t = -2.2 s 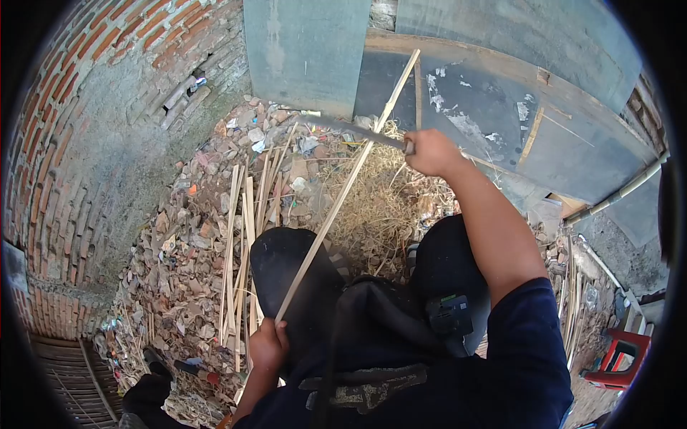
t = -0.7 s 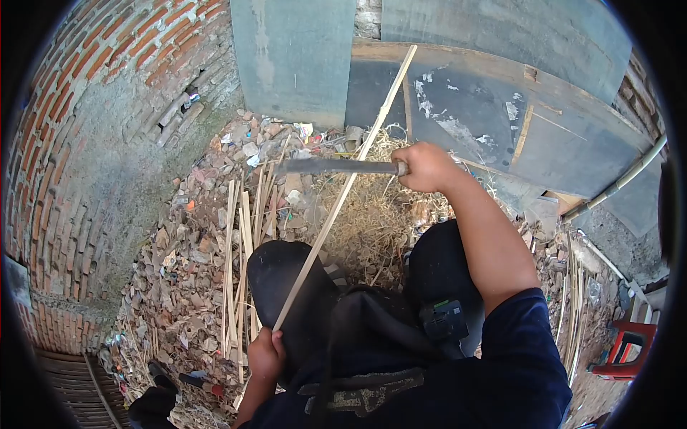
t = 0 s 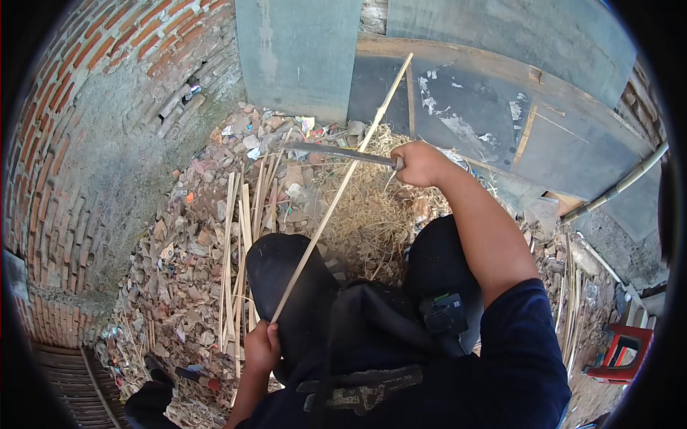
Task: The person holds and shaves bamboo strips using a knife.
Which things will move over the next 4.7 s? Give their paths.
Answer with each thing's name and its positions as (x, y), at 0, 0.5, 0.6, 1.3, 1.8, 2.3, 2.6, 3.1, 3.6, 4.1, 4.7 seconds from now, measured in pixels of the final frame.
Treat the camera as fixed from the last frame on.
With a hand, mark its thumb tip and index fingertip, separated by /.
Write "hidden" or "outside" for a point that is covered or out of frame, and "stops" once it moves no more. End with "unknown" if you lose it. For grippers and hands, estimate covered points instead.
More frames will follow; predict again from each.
large knife with wooden handle: (346, 152) (349, 142) (338, 152) (353, 135) (331, 183) (360, 133) (347, 153) (365, 135) (364, 134) (338, 169) (335, 184)
right hand: (401, 176)/(400, 168) (400, 170)/(397, 161) (392, 178)/(389, 169) (404, 169)/(401, 161) (395, 185)/(392, 179) (406, 157)/(405, 153) (401, 174)/(397, 167) (415, 163)/(413, 156) (418, 163)/(414, 155) (400, 183)/(398, 174) (399, 183)/(395, 175)

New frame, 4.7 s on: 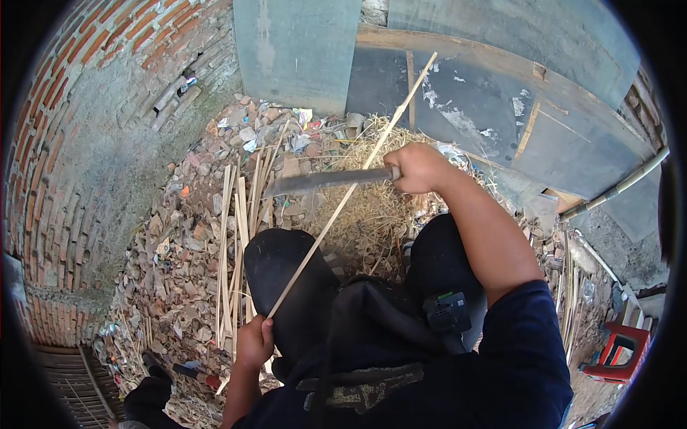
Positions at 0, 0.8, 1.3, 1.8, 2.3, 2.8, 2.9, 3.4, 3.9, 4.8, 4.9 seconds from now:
long bamboo strip: (349, 193) (340, 188) (337, 180) (356, 165) (358, 163) (350, 175) (349, 177) (354, 167) (279, 174) (189, 169) (194, 154)
large knife with wooden handle: (335, 178) (366, 123) (375, 100) (353, 103) (349, 98) (355, 92) (362, 89) (372, 83) (366, 87) (312, 133) (321, 126)
left hand: (269, 318)/(266, 328) (268, 320)/(265, 330) (269, 320)/(267, 331) (283, 312)/(279, 320) (286, 313)/(276, 311) (259, 353)/(243, 342) (257, 356)/(246, 350) (261, 342)/(253, 346) (167, 313)/(158, 317) (69, 171)/(54, 156) (64, 145)/(50, 126)
right hand: (401, 178)/(397, 170) (416, 155)/(412, 147) (404, 153)/(407, 147) (380, 169)/(372, 157) (379, 170)/(364, 156) (386, 162)/(374, 150) (387, 161)/(374, 146) (391, 155)/(380, 137) (400, 136)/(402, 121) (352, 190)/(349, 176) (358, 185)/(357, 170)

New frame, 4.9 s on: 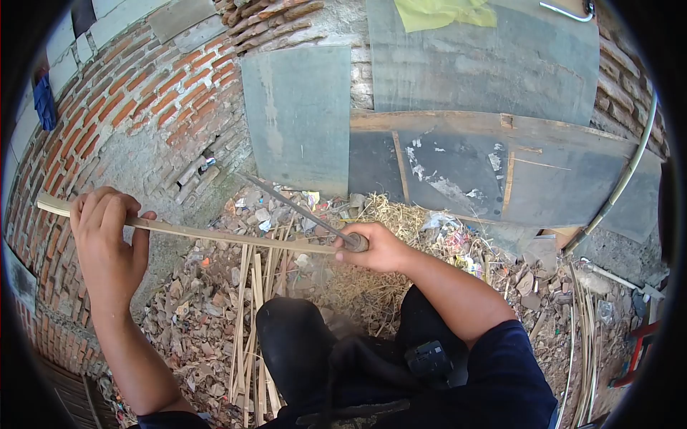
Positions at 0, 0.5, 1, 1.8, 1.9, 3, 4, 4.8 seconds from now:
long bamboo strip: (220, 236) (209, 132) (411, 95) (192, 38) (214, 66) (328, 284) (341, 284) (338, 286)
large knife with wooden handle: (308, 216) (360, 151) (506, 132) (508, 135) (501, 138) (343, 230) (374, 192) (371, 195)
left hand: (134, 215)/(127, 202) (329, 271)/(313, 240) (416, 238)/(408, 219) (217, 153)/(229, 140) (205, 220)/(213, 215) (276, 397)/(280, 403) (280, 391)/(280, 401) (281, 393)/(281, 403)
right hand: (338, 258)/(338, 247) (359, 225)/(363, 216) (423, 190)/(432, 183) (459, 163)/(462, 169) (456, 163)/(460, 169) (392, 240)/(390, 230) (402, 229)/(406, 220) (406, 226)/(408, 219)

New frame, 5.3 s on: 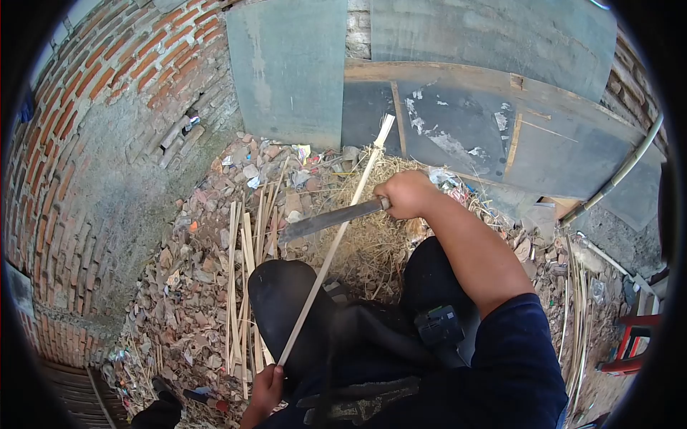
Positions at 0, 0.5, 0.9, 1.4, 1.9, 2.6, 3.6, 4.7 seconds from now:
long bamboo strip: (333, 247) (331, 247) (332, 241) (338, 250) (337, 244) (339, 248) (333, 244) (297, 225)
large knife with wooden handle: (337, 217) (373, 151) (360, 167) (368, 166) (345, 199) (354, 181) (329, 229) (363, 155)
right hand: (393, 208)/(389, 200) (409, 189)/(408, 182) (408, 185)/(405, 179) (416, 182)/(411, 178) (402, 199)/(397, 194) (407, 191)/(404, 184) (389, 206)/(384, 200) (415, 170)/(420, 155)

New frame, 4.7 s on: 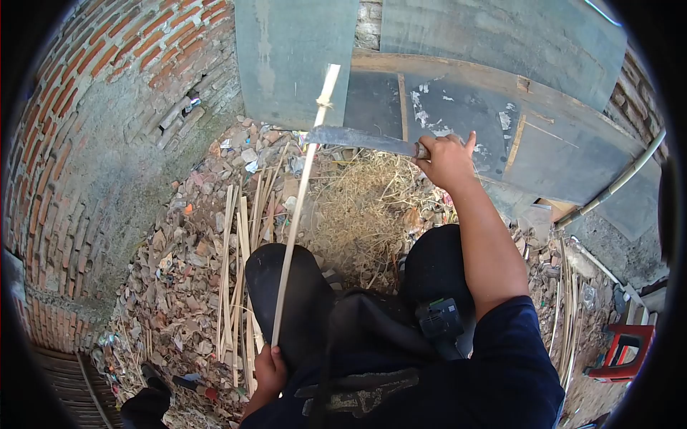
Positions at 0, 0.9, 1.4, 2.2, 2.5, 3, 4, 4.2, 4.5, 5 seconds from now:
long bamboo strip: (298, 209) (300, 206) (299, 206) (317, 221) (324, 217) (329, 218) (335, 225) (333, 219) stops
large knife with wooden handle: (370, 142) (418, 102) (442, 93) (323, 203) (367, 134) (384, 137) (375, 143) (374, 133) (361, 165) (382, 139)
right hand: (420, 160)/(427, 146) (426, 150)/(428, 155) (452, 121)/(441, 135) (385, 187)/(384, 182) (426, 148)/(429, 140) (434, 142)/(435, 138) (429, 156)/(430, 149) (416, 168)/(415, 161) (424, 175)/(421, 163) (428, 167)/(428, 156)

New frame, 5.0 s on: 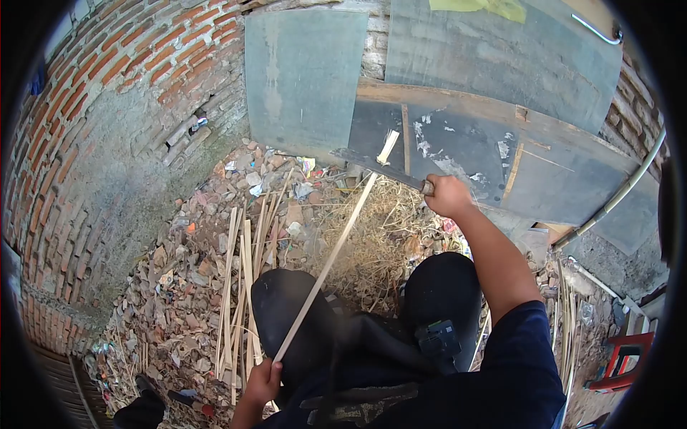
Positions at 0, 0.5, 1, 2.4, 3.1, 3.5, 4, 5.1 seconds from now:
long bamboo strip: (337, 247) (329, 239) (324, 241) (333, 246) (330, 240) (331, 242) (329, 239) (346, 250)
large knife with wooden handle: (386, 171) (370, 161) (343, 229) (377, 165) (331, 257) (379, 165) (343, 232) (363, 226)
right hand: (430, 198)/(430, 187) (417, 198)/(419, 187) (400, 228)/(398, 218) (417, 201)/(418, 185) (391, 236)/(387, 227) (417, 200)/(422, 187) (404, 227)/(400, 219) (416, 214)/(412, 206)

